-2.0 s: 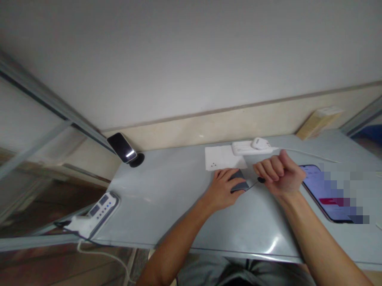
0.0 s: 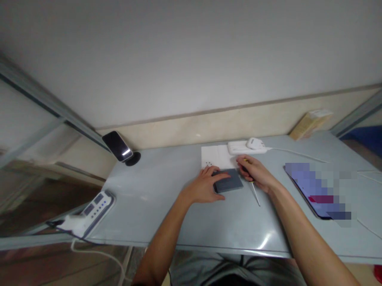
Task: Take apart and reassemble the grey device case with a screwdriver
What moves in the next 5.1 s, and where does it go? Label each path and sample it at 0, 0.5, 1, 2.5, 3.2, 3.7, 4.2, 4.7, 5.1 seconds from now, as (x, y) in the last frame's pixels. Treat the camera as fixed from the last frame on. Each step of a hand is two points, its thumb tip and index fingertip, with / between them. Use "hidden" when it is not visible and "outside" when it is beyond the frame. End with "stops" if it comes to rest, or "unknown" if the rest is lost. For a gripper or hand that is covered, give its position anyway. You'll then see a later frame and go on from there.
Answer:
black and yellow screwdriver: (249, 179) (243, 180) (250, 176) (264, 170) (244, 164) (242, 166) (242, 165) (242, 165) (239, 165)
grey device case with circuit board: (226, 182) (225, 198) (230, 189) (224, 181) (226, 182) stops
grey case cover: (228, 180) (235, 201) (233, 185) (241, 178) stops
left hand: (222, 201)/(230, 178) (231, 219)/(239, 194) (240, 198)/(228, 176) (223, 194)/(227, 172) (230, 190)/(230, 174) (229, 190)/(232, 175) stops
right hand: (234, 157)/(238, 163) (226, 171)/(222, 171) (234, 161)/(232, 161) (265, 148)/(265, 156) (252, 151)/(251, 156) (249, 155)/(248, 159) (248, 156)/(246, 160) (249, 157)/(241, 158) (249, 156)/(245, 158)

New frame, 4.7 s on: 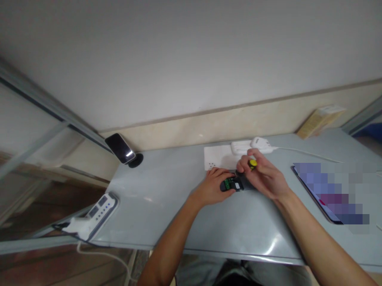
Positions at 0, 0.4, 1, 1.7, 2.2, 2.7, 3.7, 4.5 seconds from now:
black and yellow screwdriver: (248, 167) (244, 167) (246, 169) (239, 168) (245, 161) (245, 164) (249, 161) (244, 165)
right hand: (256, 159)/(247, 160) (256, 158)/(251, 159) (252, 158)/(251, 162) (244, 155)/(242, 158) (253, 150)/(248, 155) (255, 153)/(247, 156) (251, 152)/(251, 155) (256, 154)/(251, 158)

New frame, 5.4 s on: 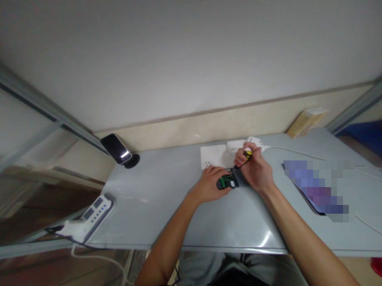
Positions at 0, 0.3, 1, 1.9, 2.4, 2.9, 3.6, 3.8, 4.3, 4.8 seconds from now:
black and yellow screwdriver: (242, 158) (236, 161) (237, 160) (241, 157) (239, 159) (239, 159) (242, 157) (242, 157) (241, 160) (235, 165)
left hand: (230, 189)/(231, 176) (230, 189)/(231, 176) (229, 189)/(228, 176) (229, 190)/(224, 180) (229, 190)/(224, 181) stops
right hand: (254, 147)/(247, 151) (241, 149)/(239, 154) (245, 146)/(237, 153) (252, 145)/(245, 149) (250, 144)/(239, 152) (248, 147)/(243, 151) (249, 148)/(239, 149) (250, 147)/(243, 149) (248, 144)/(239, 155) (242, 154)/(238, 159)

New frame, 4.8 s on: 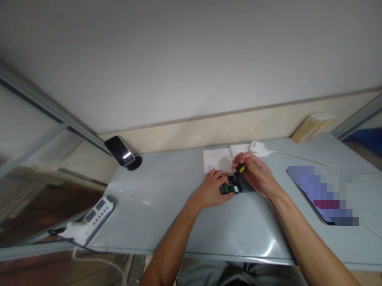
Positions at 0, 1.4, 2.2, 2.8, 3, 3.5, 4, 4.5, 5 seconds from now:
black and yellow screwdriver: (239, 171) (242, 162) (231, 159) (238, 159) (237, 162) (237, 161) (234, 164) (232, 167) (232, 167)
left hand: (232, 195)/(229, 188) (234, 195)/(233, 180) stops
right hand: (247, 160)/(242, 164) (249, 148)/(239, 153) (230, 146)/(228, 150) (242, 145)/(236, 151) (237, 149)/(237, 152) (242, 147)/(236, 153) (239, 147)/(231, 154) (234, 152)/(228, 161) (233, 153)/(233, 156)

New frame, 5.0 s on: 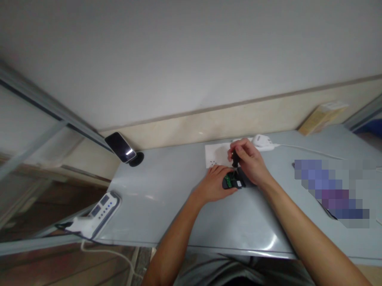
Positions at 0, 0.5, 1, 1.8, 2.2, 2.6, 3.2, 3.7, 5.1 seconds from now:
black and yellow screwdriver: (235, 161) (242, 157) (242, 158) (243, 158) (244, 158) (244, 158) (245, 157) (246, 157) (236, 160)
right hand: (237, 147)/(236, 150) (247, 146)/(244, 154) (246, 145)/(245, 154) (248, 145)/(247, 154) (247, 145)/(246, 154) (247, 145)/(247, 154) (248, 144)/(248, 153) (250, 144)/(249, 153) (240, 146)/(233, 153)

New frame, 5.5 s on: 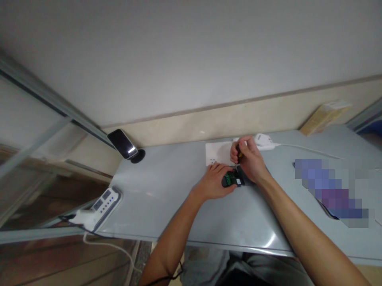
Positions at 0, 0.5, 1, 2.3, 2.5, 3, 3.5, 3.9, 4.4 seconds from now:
right hand: (238, 141)/(239, 145) (245, 141)/(240, 146) (247, 136)/(240, 145) (247, 137)/(241, 144) (243, 140)/(240, 146) (243, 141)/(239, 146) (251, 139)/(242, 145) stops

